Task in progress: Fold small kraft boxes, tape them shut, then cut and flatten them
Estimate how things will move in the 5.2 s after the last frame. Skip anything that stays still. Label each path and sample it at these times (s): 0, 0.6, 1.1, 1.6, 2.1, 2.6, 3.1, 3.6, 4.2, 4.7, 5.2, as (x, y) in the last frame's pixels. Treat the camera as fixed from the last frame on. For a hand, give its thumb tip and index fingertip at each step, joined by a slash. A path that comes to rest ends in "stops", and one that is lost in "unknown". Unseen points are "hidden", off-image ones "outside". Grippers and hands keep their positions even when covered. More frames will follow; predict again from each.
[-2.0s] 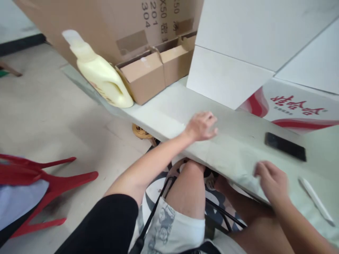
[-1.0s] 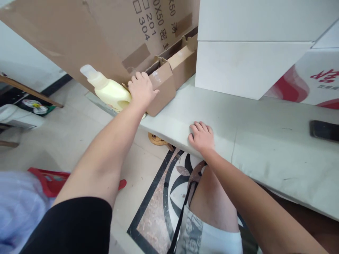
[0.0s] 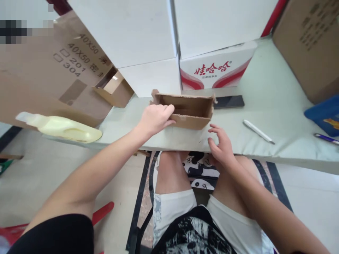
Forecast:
small kraft cardboard box: (184, 111) (212, 117) (213, 118) (209, 115) (211, 117) (211, 113) (211, 108) stops
left hand: (171, 121)/(168, 115) (195, 127)/(190, 120) (195, 127)/(193, 118) (194, 124)/(191, 115) (196, 125)/(193, 116) (196, 120)/(197, 109) (194, 99)/(193, 97) (189, 127)/(186, 123) (181, 127)/(182, 123) (190, 127)/(189, 128) (197, 125)/(198, 127)
right hand: (209, 138)/(208, 132) (240, 127)/(245, 121) (235, 130)/(241, 130) (241, 131)/(243, 135) (248, 135)/(252, 135) (241, 133)/(242, 134) (227, 138)/(229, 140) (194, 128)/(197, 131) (181, 129)/(181, 125) (189, 124)/(192, 125) (196, 126)/(198, 126)

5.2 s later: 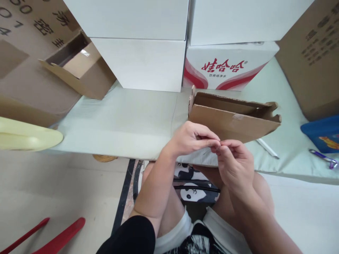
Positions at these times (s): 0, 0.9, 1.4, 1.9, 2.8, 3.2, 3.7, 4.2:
small kraft cardboard box: (233, 117) (233, 117) (223, 117) (225, 115) (236, 118) (230, 116) (226, 119) (224, 120)
left hand: (226, 147)/(221, 146) (205, 123)/(204, 118) unknown
right hand: (219, 145)/(220, 144) (287, 134)/(299, 146) (278, 115)/(280, 116) (277, 115)/(269, 108) (271, 126)/(263, 107) (259, 106)/(248, 100) (259, 120)/(260, 104) (250, 119)/(245, 122)

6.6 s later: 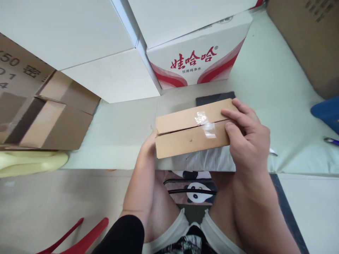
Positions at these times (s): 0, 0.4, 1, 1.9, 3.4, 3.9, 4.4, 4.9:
white utility knife: (273, 152) (273, 152) (273, 152) hidden (244, 126) (255, 111) (255, 118) (256, 116)
right hand: (227, 122)/(220, 112) (223, 125)/(216, 114) (209, 131)/(213, 126) (227, 150)/(229, 161) (247, 114)/(219, 121) (214, 114)/(222, 124) (215, 121)/(219, 125) (217, 118)/(218, 126)

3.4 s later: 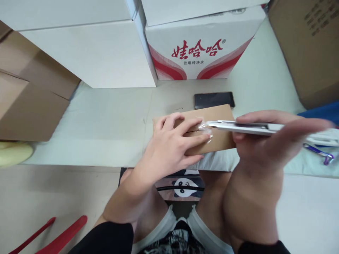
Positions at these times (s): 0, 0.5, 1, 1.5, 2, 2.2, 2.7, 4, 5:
white utility knife: (260, 128) (265, 114) (264, 120) (268, 119) (257, 119) (258, 119) (255, 120) (253, 123) (253, 124)
right hand: (272, 115)/(227, 120) (221, 113)/(228, 125) (220, 120)/(224, 125) (224, 118)/(224, 126) (221, 122)/(226, 131) (222, 120)/(227, 129) (219, 122)/(225, 129) (218, 123)/(224, 131) (217, 124)/(224, 131)

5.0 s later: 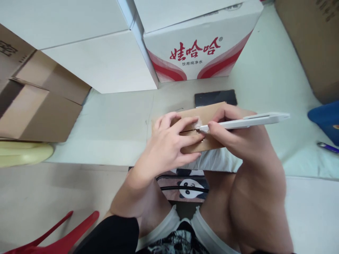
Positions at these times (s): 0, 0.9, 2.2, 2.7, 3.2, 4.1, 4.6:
small kraft cardboard box: (194, 129) (194, 130) (195, 129) (193, 127) (191, 133) (173, 128) (169, 131)
white utility knife: (246, 122) (255, 119) (270, 116) (302, 118) hidden hidden hidden
left hand: (196, 151)/(202, 136) (197, 152)/(202, 137) (197, 151)/(203, 136) (162, 128)/(170, 106) (155, 138)/(158, 114) (125, 106)/(128, 108) (128, 109)/(122, 108)
right hand: (210, 123)/(217, 130) (218, 120)/(225, 128) (227, 117)/(232, 126) (280, 114)/(297, 107) (221, 108)/(217, 114) (222, 117)/(218, 123) (222, 123)/(191, 135)

